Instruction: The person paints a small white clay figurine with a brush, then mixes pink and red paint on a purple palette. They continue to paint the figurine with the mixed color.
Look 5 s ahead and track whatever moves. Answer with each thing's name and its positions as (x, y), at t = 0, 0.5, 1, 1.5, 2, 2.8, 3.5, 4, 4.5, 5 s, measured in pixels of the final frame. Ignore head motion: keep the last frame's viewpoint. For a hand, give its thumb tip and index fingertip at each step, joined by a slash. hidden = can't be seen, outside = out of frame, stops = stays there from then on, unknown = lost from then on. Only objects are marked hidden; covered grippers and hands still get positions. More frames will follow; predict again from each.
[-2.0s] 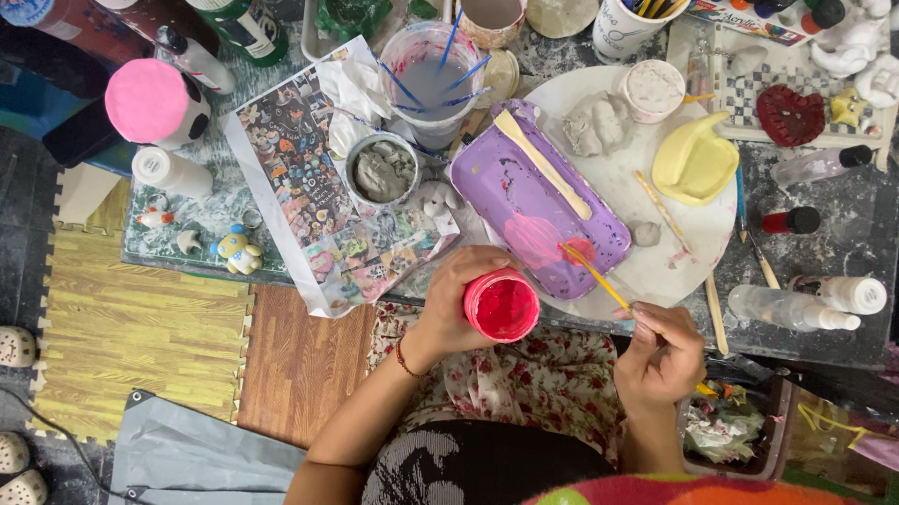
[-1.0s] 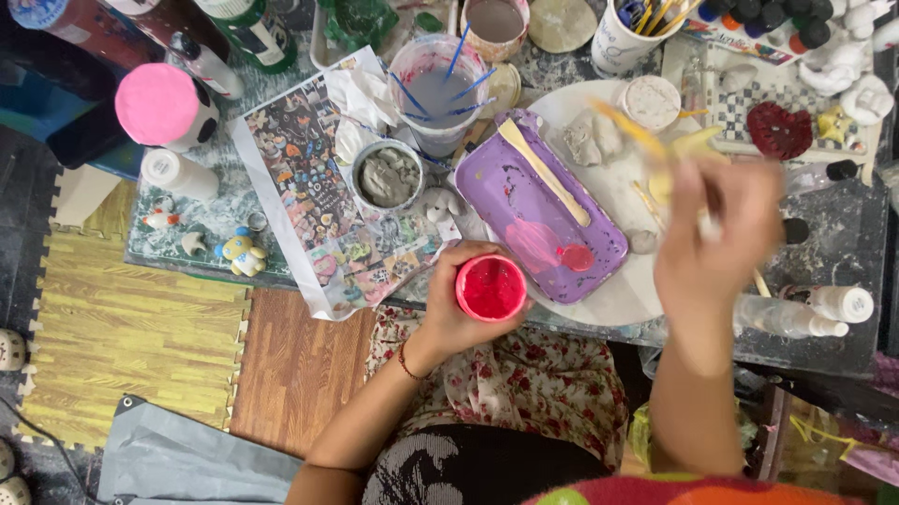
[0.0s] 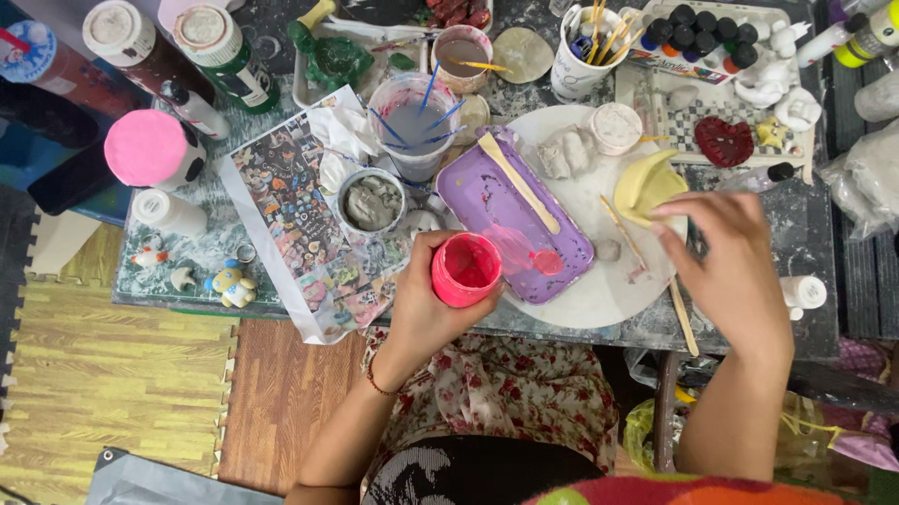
red paint jar: (466, 269) (499, 257) (517, 255) (532, 271) (560, 259) (892, 237) (843, 248) (850, 227) stops
white jar lid: (615, 126) (628, 132) (581, 232) (578, 271) (616, 264) outside (890, 234) (883, 223) stops
white paint bottle with dark label: (789, 290) (789, 290) (789, 290) (789, 290) (789, 290) (789, 290) (789, 290) (831, 283) (635, 300) (611, 306)
white bottle cap: (809, 292) (809, 292) (809, 292) (809, 292) (809, 292) (809, 292) (809, 292) (875, 292) (765, 297) (642, 289)
left hand: (500, 288)/(458, 239) (533, 291)/(496, 228) (544, 301)/(520, 227) (565, 320)/(548, 235) (592, 297)/(573, 217) (867, 278)/outside (818, 271)/(858, 233) (811, 303)/(849, 263) (650, 340)/(686, 298) (635, 332)/(657, 287)
right hand: (654, 231)/(659, 211) (619, 166)/(636, 93) (583, 262)/(564, 195) (569, 307)/(562, 229) (602, 288)/(600, 220) outside (866, 234)/outside (861, 280)/(893, 296) (738, 320)/(795, 274) (635, 312)/(670, 281)

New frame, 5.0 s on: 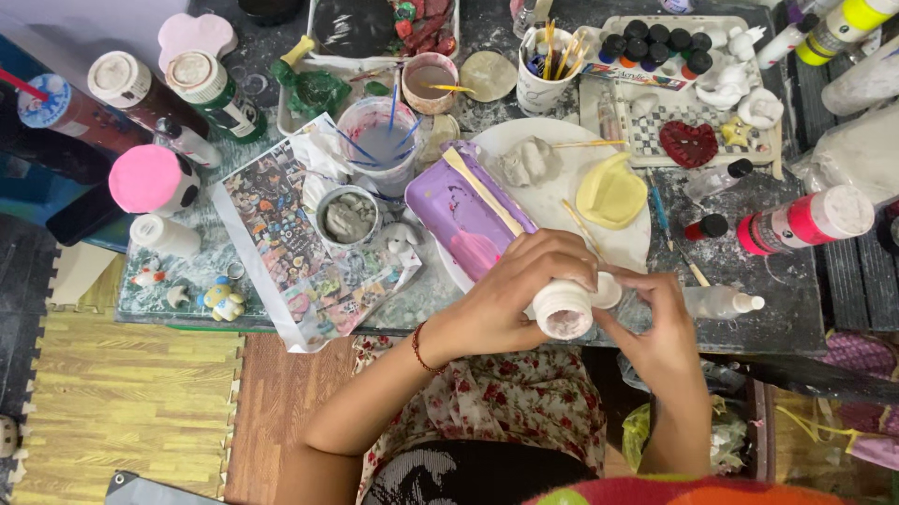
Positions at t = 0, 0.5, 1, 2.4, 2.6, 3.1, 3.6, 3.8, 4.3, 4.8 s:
white paint bottle with dark label: (562, 306) (561, 294) (538, 285) (518, 293) (625, 295) (658, 293) (641, 297) stops
white bottle cap: (604, 290) (597, 285) (602, 288) (549, 296) (660, 305) (651, 283) (648, 291) (640, 295) stops
small pale pink paint pot: (409, 260) (409, 260) (409, 260) (409, 260) (409, 260) hidden hidden hidden (390, 264) (416, 268)
purple palette tray: (466, 210) (466, 210) (466, 210) (466, 210) (466, 210) (466, 210) (466, 210) (466, 210) (443, 204) (476, 249)
left hand: (579, 328)/(589, 282) (574, 326)/(577, 254) (539, 325)/(546, 266) (518, 293)/(511, 270) (468, 275)/(475, 262) (409, 230)/(403, 206) (416, 220)/(414, 215) (414, 228)/(408, 214) (386, 281)/(350, 231) (398, 243)/(423, 260)
right hand: (597, 312)/(626, 280) (591, 310)/(610, 269) (576, 316)/(606, 255) (540, 330)/(545, 274) (635, 323)/(652, 274) (638, 297)/(658, 265) (634, 307)/(650, 271) (625, 298)/(644, 258) (389, 253)/(390, 224) (411, 294)/(399, 253)

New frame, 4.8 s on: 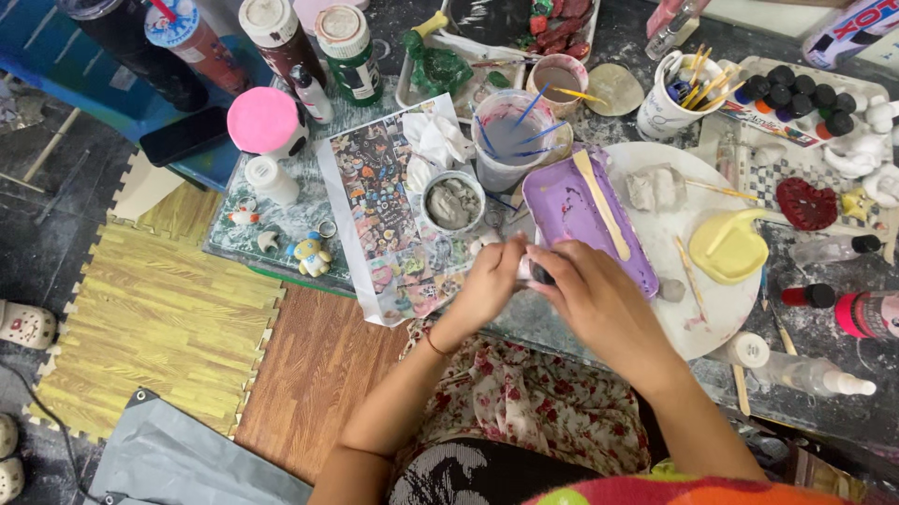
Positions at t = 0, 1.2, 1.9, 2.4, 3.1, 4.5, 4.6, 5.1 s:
small pale pink paint pot: (525, 268) (556, 313) (579, 319) (581, 266) (569, 265) (485, 261) (488, 260) (470, 245)
small black paint pot cap: (542, 274) (659, 247) stops
thin white-stained yellow brush: (719, 191) (719, 191) (719, 191) (653, 167) (699, 208) (658, 182) (636, 169) hidden
left hand: (519, 240)/(533, 261) (555, 307)/(573, 307) (586, 332)/(596, 290) (585, 282)/(589, 240) (578, 275)/(576, 237) (498, 267)/(489, 248) (497, 264)/(487, 244) (471, 251)/(470, 223)
right hand: (539, 295)/(544, 252) (746, 311)/(762, 301) (753, 289)/(770, 278) (680, 155)/(676, 150) (717, 220)/(730, 206) (658, 179)/(673, 177) (629, 177)/(644, 168) (557, 94)/(562, 85)

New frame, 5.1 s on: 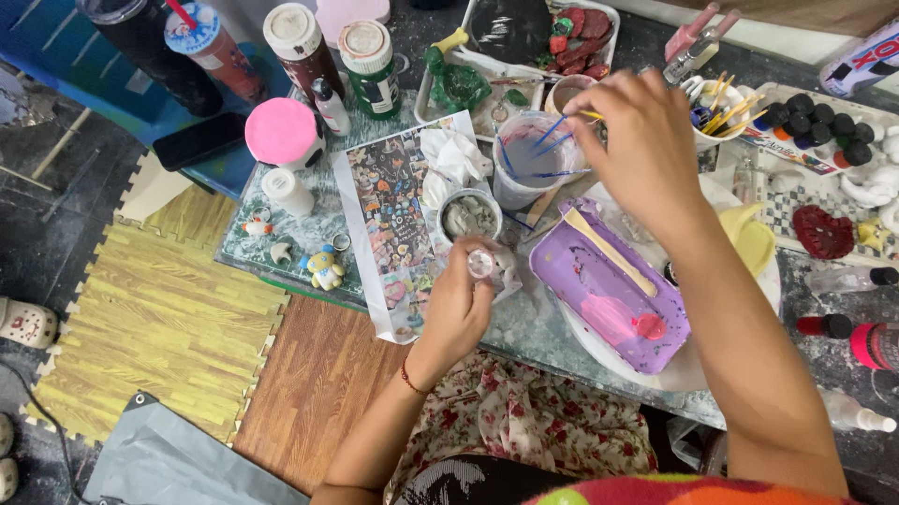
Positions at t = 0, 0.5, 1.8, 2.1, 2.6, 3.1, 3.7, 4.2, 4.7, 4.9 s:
yellow paintbrush: (591, 115) (580, 115) (593, 106) (588, 106) (635, 92) (736, 374) (767, 433) (766, 451) (750, 486) (755, 487)
small pale pink paint pot: (480, 264) (492, 256) (525, 299) stops
white tissue: (452, 159) (452, 159) (459, 157) (459, 141) (436, 103) (608, 324) (665, 400) (658, 418) stops
left hand: (487, 275)/(487, 247) (501, 273)/(494, 243) (446, 171)/(459, 146) (444, 148)/(446, 143) (426, 124)/(414, 111) (609, 308)/(624, 291) (709, 379)/(746, 382) (716, 386)/(722, 394) (726, 423)/(726, 413) (717, 415)/(720, 406)
right hand: (579, 121)/(585, 113) (598, 118)/(607, 104) (589, 108)/(588, 103) (596, 102)/(590, 96) (665, 99)/(660, 87) (803, 391)/(810, 392) (827, 455)/(843, 461) (817, 466)/(846, 477) (776, 504)/outside outside

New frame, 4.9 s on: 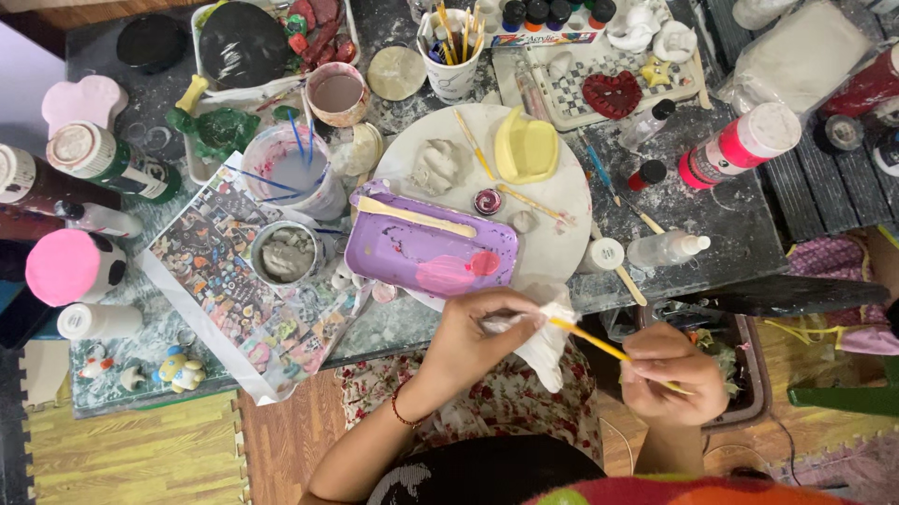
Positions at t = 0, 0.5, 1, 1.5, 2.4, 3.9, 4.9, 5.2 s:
yellow paintbrush: (618, 353) (620, 346) (642, 345) (631, 351) (589, 349) (319, 99) (309, 113) (309, 113)
white tissue: (542, 334) (541, 352) (531, 336) (538, 352) (521, 288) (263, 315) (282, 292) (272, 303)
thin white-stained yellow brush: (473, 143) (473, 143) (473, 143) (473, 143) (473, 143) hidden (442, 125) (434, 115)
left hand: (532, 322)/(535, 311) (530, 327)/(536, 320) (518, 321)/(522, 312) (516, 324)/(527, 330) (516, 312)/(512, 298) (255, 309)/(246, 305) (314, 285)/(298, 279) (277, 313)/(256, 304)
right hand: (628, 366)/(655, 363) (631, 353)/(660, 348) (656, 355)/(686, 347) (637, 357)/(668, 351) (583, 365)/(601, 353) (319, 96)/(313, 81) (464, 153)/(479, 135) (439, 134)/(452, 128)

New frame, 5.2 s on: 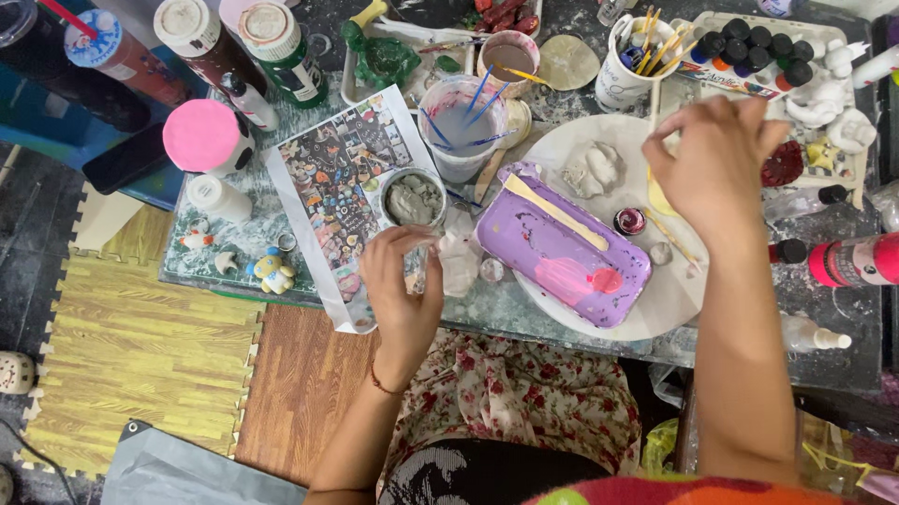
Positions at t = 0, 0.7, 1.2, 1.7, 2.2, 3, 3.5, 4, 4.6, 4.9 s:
small pale pink paint pot: (492, 269) (494, 276) (494, 303) (514, 316) (517, 325) (515, 316) (529, 331) stops
thin white-stained yellow brush: (655, 126) (654, 276) (622, 325) (554, 340) (547, 336) (591, 331) (677, 335) (640, 314) (632, 310) (626, 305)
left hand: (434, 254)/(427, 239) (493, 297)/(479, 259) (497, 312)/(486, 280) (515, 321)/(500, 297) (521, 327)/(504, 303) (522, 319)/(504, 294) (538, 337)/(529, 309) (547, 341)/(540, 311) stops
right hand: (646, 146)/(662, 145) (656, 283)/(641, 290) (640, 335)/(636, 326) (594, 364)/(592, 357) (555, 357)/(566, 349) (621, 336)/(611, 330) (691, 341)/(700, 351) (650, 329)/(655, 318) (640, 327)/(646, 315) (640, 326)/(641, 310)

